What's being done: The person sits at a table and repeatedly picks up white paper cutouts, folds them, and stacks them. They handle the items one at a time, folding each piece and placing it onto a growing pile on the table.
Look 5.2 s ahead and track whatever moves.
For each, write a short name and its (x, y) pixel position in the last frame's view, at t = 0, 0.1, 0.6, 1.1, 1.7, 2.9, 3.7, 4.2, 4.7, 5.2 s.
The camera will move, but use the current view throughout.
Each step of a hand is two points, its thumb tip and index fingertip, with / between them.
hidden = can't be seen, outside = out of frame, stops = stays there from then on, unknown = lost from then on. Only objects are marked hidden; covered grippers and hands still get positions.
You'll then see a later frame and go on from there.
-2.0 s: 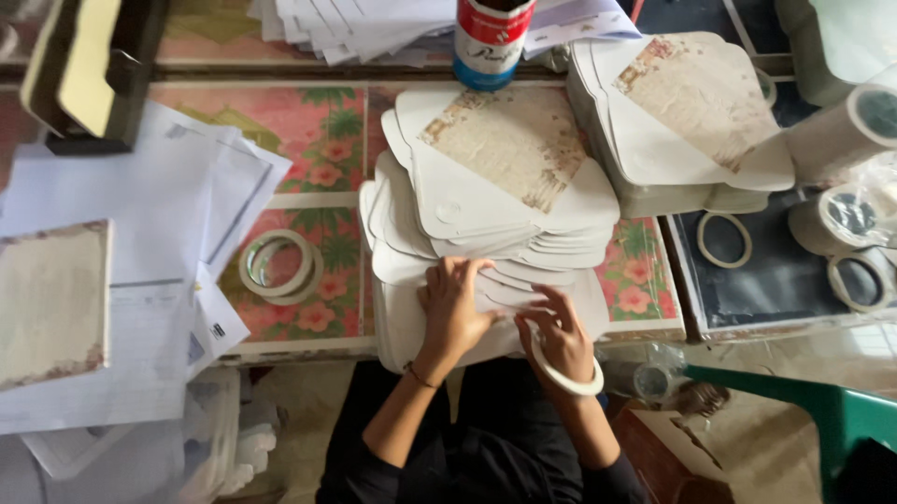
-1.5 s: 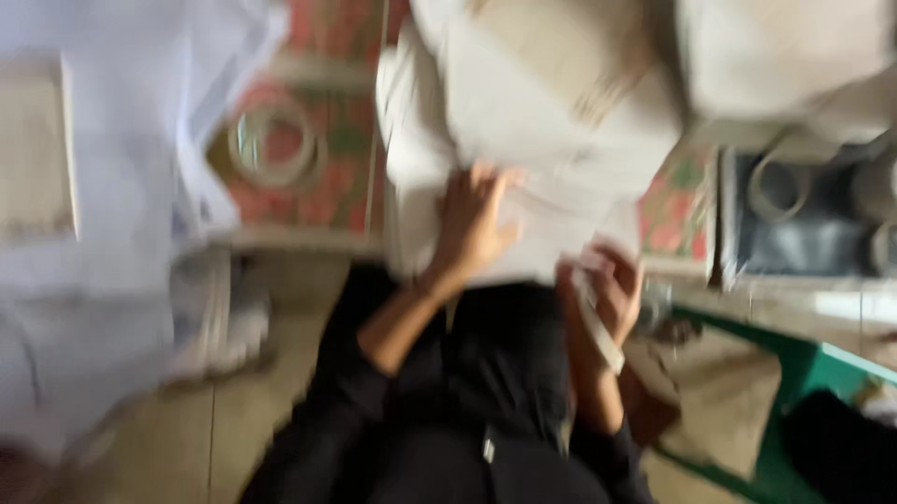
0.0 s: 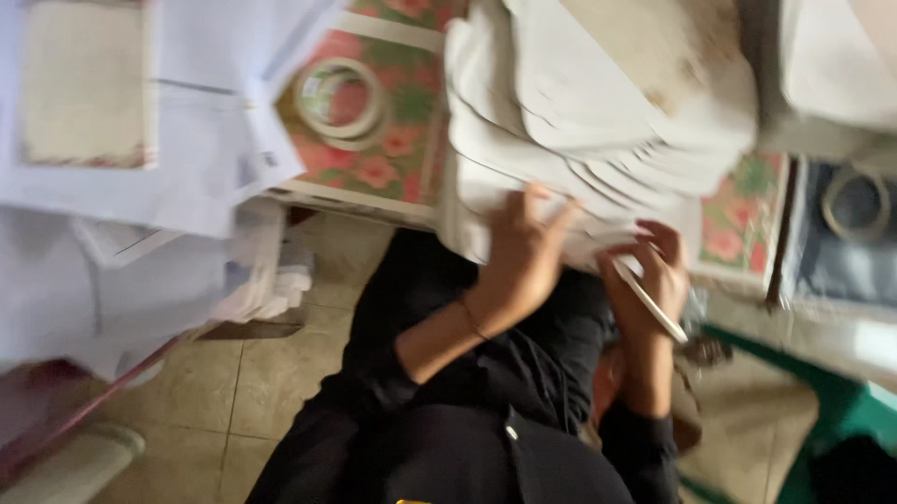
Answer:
white tape roll: (650, 301) (662, 313) (635, 278) (633, 279) (628, 329) (612, 313) (627, 317) (650, 305) (649, 282) (634, 303)
white paper cutout: (582, 231) (597, 220) (565, 189) (570, 196) (580, 211) hidden hidden hidden hidden hidden
white paper cutout: hidden hidden hidden hidden hidden (535, 250) (537, 248) (575, 245) (575, 215) (578, 220)
left hand: (564, 252)/(576, 206) (583, 271)/(600, 216) (541, 182)/(550, 165) (556, 222)/(553, 161) (561, 226)/(555, 166) (499, 212)/(498, 174) (501, 272)/(496, 194) (548, 267)/(558, 203) (563, 235)/(577, 165) (570, 231)/(569, 170)
right hand: (601, 252)/(613, 246) (614, 249)/(631, 248) (598, 220)/(600, 216) (589, 226)/(592, 225) (595, 262)/(604, 268) (560, 267)/(564, 265) (572, 264)/(582, 262) (597, 266)/(614, 267) (606, 231)/(613, 228) (590, 243)/(598, 247)

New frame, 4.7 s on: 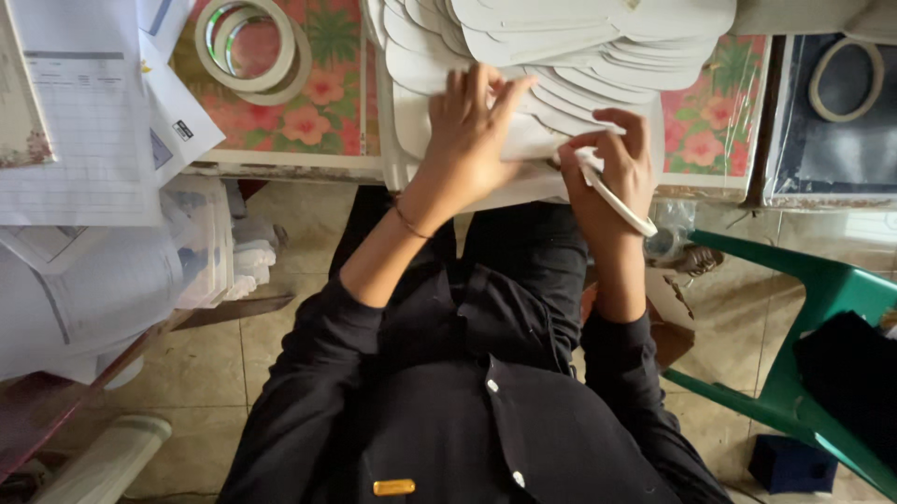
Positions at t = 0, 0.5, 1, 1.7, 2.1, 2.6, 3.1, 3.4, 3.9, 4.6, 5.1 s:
white tape roll: (617, 200) (602, 225) (547, 239) (626, 223) (636, 226) (609, 200) (597, 245) (571, 237) (535, 249) (631, 233) (611, 195)
white paper cutout: hidden hidden (483, 182) (515, 180) (560, 152) (534, 135) (541, 146) hidden hidden hidden hidden
white paper cutout: hidden hidden hidden hidden hidden hidden hidden (492, 182) (476, 181) (556, 158) (537, 134)
left hand: (524, 161)/(526, 77) (532, 156)/(518, 85) (446, 174)/(444, 105) (463, 205)/(464, 135) (527, 148)/(530, 133) (515, 158)/(514, 83) (524, 154)/(514, 91) (453, 161)/(452, 104) (450, 205)/(436, 133) (540, 191)/(542, 141) (521, 151)/(524, 85)
right hand: (566, 151)/(574, 146) (551, 166)/(559, 169) (479, 208)/(487, 209) (564, 178)/(582, 180) (575, 155)/(597, 158) (547, 149)/(565, 130) (559, 176)/(561, 185) (508, 199)/(516, 196) (479, 189)/(479, 190) (569, 170)/(588, 172) (552, 142)/(563, 135)

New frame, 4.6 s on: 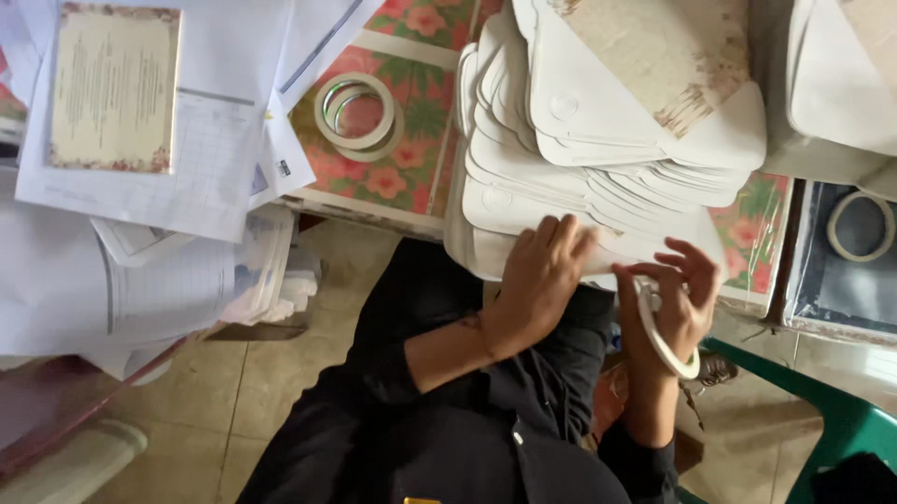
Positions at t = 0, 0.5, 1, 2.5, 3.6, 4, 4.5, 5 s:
white tape roll: (666, 330) (649, 293) (641, 302) (656, 319) (647, 299) (627, 317) (643, 344) (633, 337)
white paper cutout: (603, 252) (585, 228) (594, 228) hidden hidden hidden hidden hidden
white paper cutout: hidden hidden hidden (550, 258) (584, 229) (587, 232) stops
left hand: (582, 277)/(591, 236) (568, 239)/(581, 186) (574, 242)/(578, 187) (499, 276)/(503, 224) (567, 248)/(578, 197) (576, 247)/(574, 199) stops
right hand: (615, 265)/(632, 270) (601, 238)/(612, 234) (602, 246)/(606, 245) (598, 274)/(613, 270) (600, 248)/(608, 247) (594, 258)/(595, 258) (612, 280)/(620, 283) (596, 277)/(602, 279)

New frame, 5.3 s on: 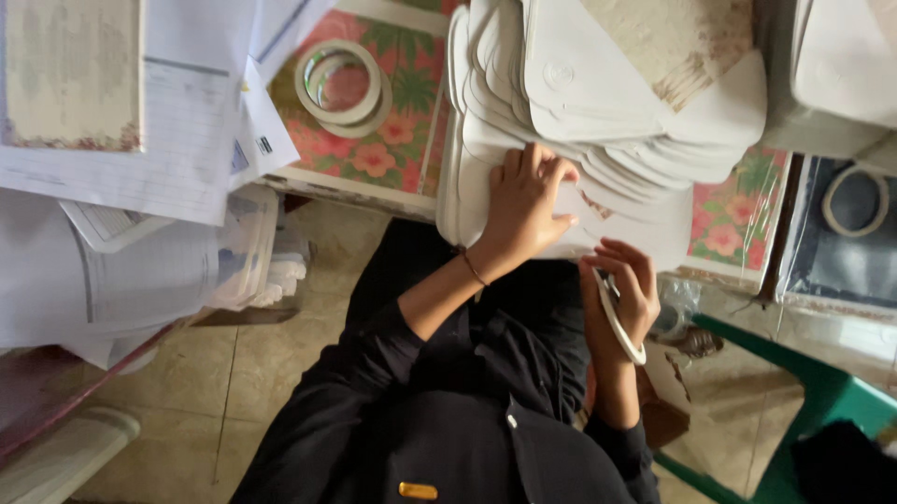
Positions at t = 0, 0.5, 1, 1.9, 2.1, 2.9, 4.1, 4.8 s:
white tape roll: (619, 318) (627, 309) (630, 303) (628, 304) (628, 304) (626, 303) (640, 296) (644, 297)
right hand: (583, 258)/(589, 260) (594, 252)/(594, 249) (595, 248)/(596, 247) (595, 247)/(595, 248) (594, 249)/(594, 249) (594, 248)/(594, 248) (601, 238)/(600, 234) (596, 236)/(600, 235)

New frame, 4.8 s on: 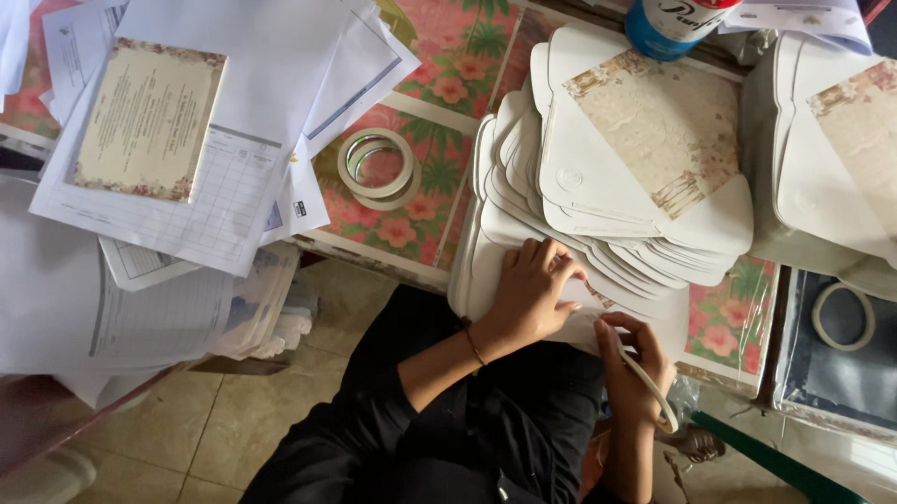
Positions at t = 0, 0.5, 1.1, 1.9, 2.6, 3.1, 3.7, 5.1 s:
white tape roll: (648, 388) (646, 385) (608, 385) (605, 386) (658, 388) (642, 370) (642, 364) (640, 387)
white paper cutout: hidden hidden (542, 312) (547, 312) (607, 305) (588, 277) (584, 290) (585, 298)
left hand: (578, 307)/(578, 279) (572, 307)/(576, 276) (502, 294)/(510, 281) (513, 319)/(518, 282) (588, 338)/(616, 286) (552, 244)/(566, 243) (563, 301)/(583, 256) (565, 296)/(576, 257)
right hand: (603, 322)/(606, 322) (603, 319)/(611, 315) (559, 336)/(567, 338) (549, 330)/(561, 324) (614, 329)/(639, 309) (600, 307)/(606, 303) (597, 314)/(598, 310) (618, 374)/(620, 340)

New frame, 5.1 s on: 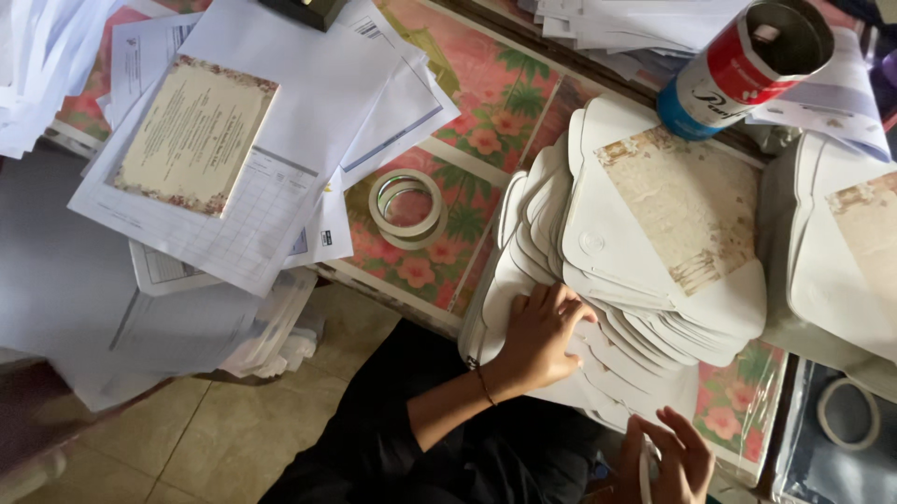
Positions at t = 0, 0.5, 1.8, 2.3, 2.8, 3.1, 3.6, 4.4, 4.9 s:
white tape roll: (646, 473) (629, 491) outside outside (581, 452) (570, 448) (586, 463) (664, 479) (651, 444)
white paper cutout: hidden hidden hidden (559, 388) (534, 376) (528, 368) (536, 378) (611, 391) (599, 362)
left hand: (572, 358)/(588, 321) (575, 360)/(589, 325) (581, 367)/(588, 332) (529, 346)/(541, 335) (507, 380)/(521, 333) (508, 386)/(511, 336) (506, 391)/(514, 335) (601, 430)/(613, 369) (603, 377)/(599, 328)
right hand: (624, 455)/(628, 419) (610, 427)/(611, 433) (594, 437)/(596, 433) (598, 431)/(603, 433) (534, 399)/(543, 398) (528, 392)/(540, 390) (534, 395)/(539, 399) (624, 406)/(637, 413) (611, 386)/(616, 384)

